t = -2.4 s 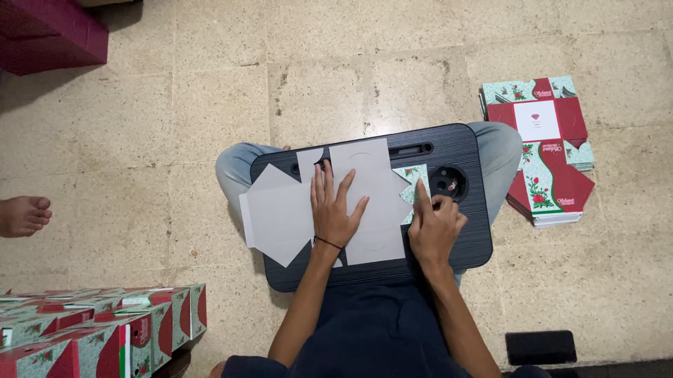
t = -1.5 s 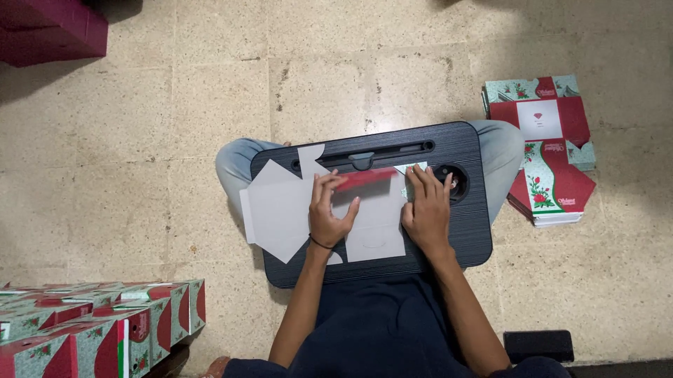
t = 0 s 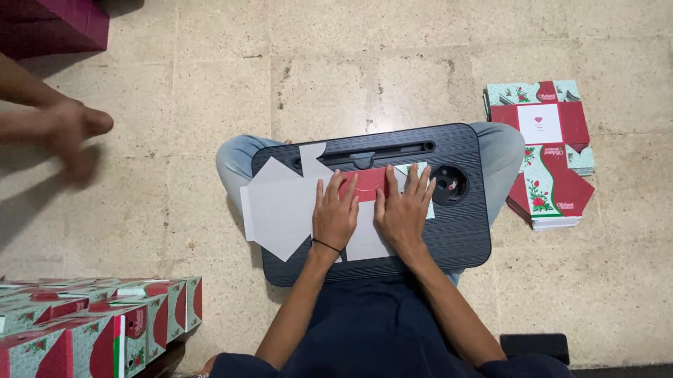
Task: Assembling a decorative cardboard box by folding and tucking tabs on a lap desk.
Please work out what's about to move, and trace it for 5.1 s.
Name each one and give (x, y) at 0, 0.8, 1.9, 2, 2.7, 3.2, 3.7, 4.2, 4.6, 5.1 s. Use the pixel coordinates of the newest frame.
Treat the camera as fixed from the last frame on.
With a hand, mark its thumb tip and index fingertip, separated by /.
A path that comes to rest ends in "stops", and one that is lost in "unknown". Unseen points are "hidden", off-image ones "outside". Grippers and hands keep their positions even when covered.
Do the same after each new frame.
left hand: (358, 199)/(357, 175) (360, 270)/(356, 192) (363, 270)/(360, 196) (363, 270)/(360, 196) (348, 257)/(360, 195) (356, 257)/(363, 199) (367, 244)/(362, 199) (359, 211)/(356, 187) (362, 209)/(362, 195) (375, 212)/(361, 196)
right hand: (379, 190)/(387, 167) (381, 194)/(391, 169) (381, 195)/(390, 168) (382, 196)/(389, 168) (381, 195)/(389, 168) (382, 196)/(391, 168) (413, 206)/(401, 178) (409, 211)/(408, 209) (387, 219)/(408, 206) (384, 219)/(407, 207)

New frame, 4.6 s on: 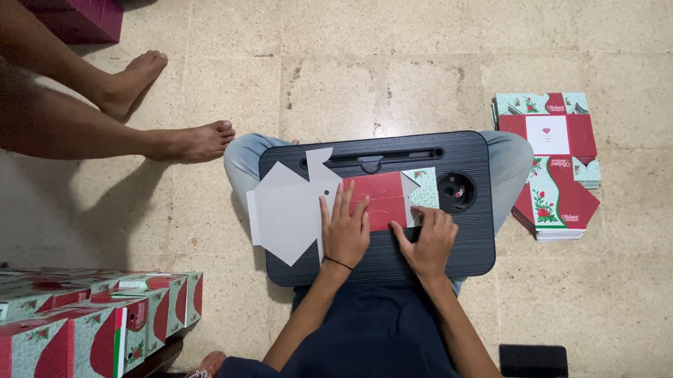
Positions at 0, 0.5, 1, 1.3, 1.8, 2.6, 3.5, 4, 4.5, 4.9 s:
red and mint floral cardboard box: (357, 205) (358, 204) (358, 204) (358, 203) (363, 205) (398, 202) stops
left hand: (369, 212)/(369, 198) (382, 216)/(368, 199) (381, 216)/(375, 198) (382, 216)/(373, 197) (364, 224)/(373, 199) (391, 217)/(402, 196) (349, 210)/(370, 191) (360, 212)/(368, 192) (362, 211)/(369, 192) (357, 261)/(368, 201)
right hand: (394, 223)/(415, 211) (390, 223)/(413, 212) (394, 222)/(398, 215) (396, 223)/(394, 213) (390, 223)/(394, 208) (402, 209)/(408, 189) (399, 208)/(399, 186) (385, 205)/(367, 178) (386, 206)/(377, 179) (389, 210)/(381, 179)

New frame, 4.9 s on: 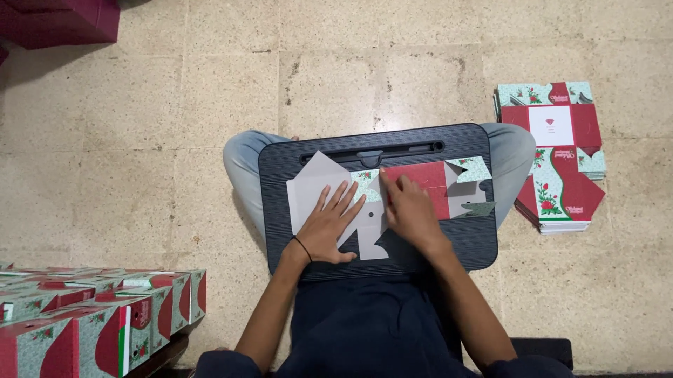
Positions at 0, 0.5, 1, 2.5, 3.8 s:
red and mint floral cardboard box: (396, 195) (397, 194) (395, 195) (434, 194) (435, 199)
left hand: (357, 257)/(368, 196) (358, 246)/(368, 195) (366, 214)/(362, 184) (390, 214)/(391, 189) (361, 208)/(366, 186)
right hand: (389, 205)/(381, 173) (397, 208)/(381, 174) (385, 225)/(382, 173) (398, 203)/(391, 177) (369, 205)/(381, 174)

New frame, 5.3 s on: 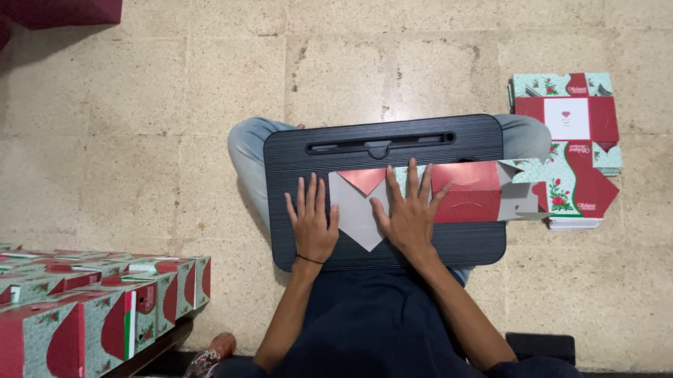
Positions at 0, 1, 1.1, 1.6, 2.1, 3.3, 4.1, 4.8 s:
left hand: (335, 205)/(324, 180) (345, 213)/(342, 183) (346, 218)/(342, 184) (346, 224)/(357, 183) (345, 223)/(354, 193) (372, 251)/(355, 199) (359, 241)/(341, 192) (365, 233)/(366, 225)
right hand: (372, 200)/(387, 168) (374, 198)/(386, 168) (374, 198)/(387, 167) (373, 199)/(387, 168) (373, 198)/(387, 168) (373, 200)/(389, 167) (392, 196)/(391, 167) (410, 223)/(402, 216)

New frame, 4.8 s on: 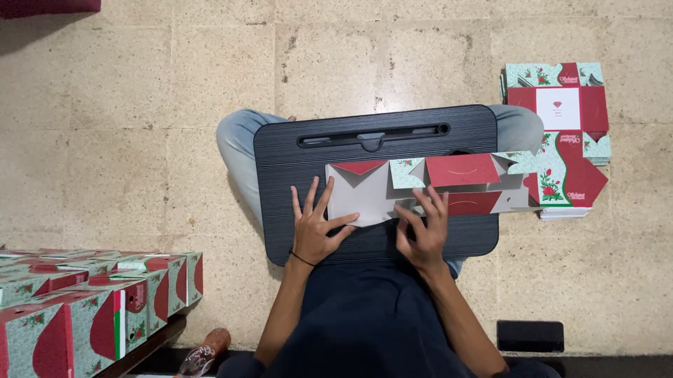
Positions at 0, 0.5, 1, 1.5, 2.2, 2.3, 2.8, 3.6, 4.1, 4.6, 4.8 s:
red and mint floral cardboard box: (436, 186) (438, 185) (438, 186) (439, 186) (444, 188) (440, 184) (358, 169) (342, 165) (339, 163) (339, 174) (351, 190)
left hand: (358, 226)/(360, 218) (363, 213)/(355, 214) (360, 203)/(321, 179) (354, 207)/(327, 181) (334, 202)/(331, 183) (332, 200)/(331, 184) (251, 189)/(265, 203) (338, 195)/(333, 180) (338, 191)/(335, 185) (338, 197)/(333, 194) (349, 211)/(343, 209)
right hand: (403, 215)/(395, 208) (388, 218)/(386, 210) (370, 213)/(387, 207) (383, 211)/(395, 208) (394, 214)/(392, 213) (389, 213)/(387, 213) (374, 235)/(375, 240) (419, 194)/(426, 183) (479, 191)/(519, 178) (471, 202)/(493, 180) (464, 212)/(490, 182)

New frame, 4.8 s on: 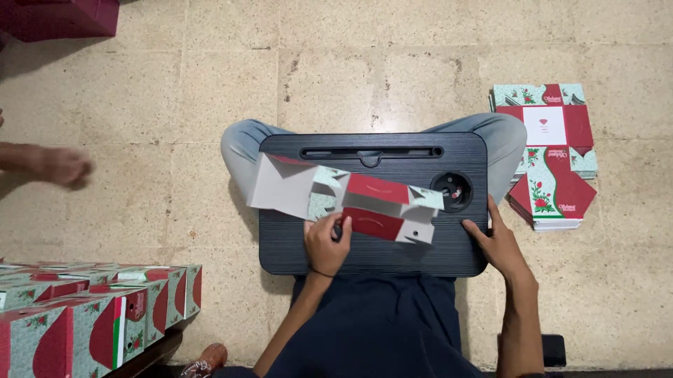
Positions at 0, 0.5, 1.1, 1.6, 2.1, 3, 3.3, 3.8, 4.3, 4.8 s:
red and mint floral cardboard box: (351, 198) (358, 205) (343, 193) (338, 201) (338, 203) (342, 211) (344, 213) (343, 214) (344, 214) (354, 213)
left hand: (350, 219)/(344, 217) (357, 226)/(353, 226) (336, 214)/(340, 214) (348, 209)/(341, 218) (348, 209)/(344, 219) (354, 213)/(349, 222) (358, 214)/(352, 222) (358, 212)/(354, 222) (356, 214)/(352, 222) (331, 220)/(304, 196)
right hand: (460, 219)/(484, 191) (475, 218)/(496, 197) (432, 225)/(429, 208) (405, 224)/(411, 216) (407, 212)/(422, 203) (421, 207)/(412, 195) (414, 209)/(406, 197) (407, 209)/(402, 200) (405, 213)/(401, 207) (417, 208)/(411, 204)

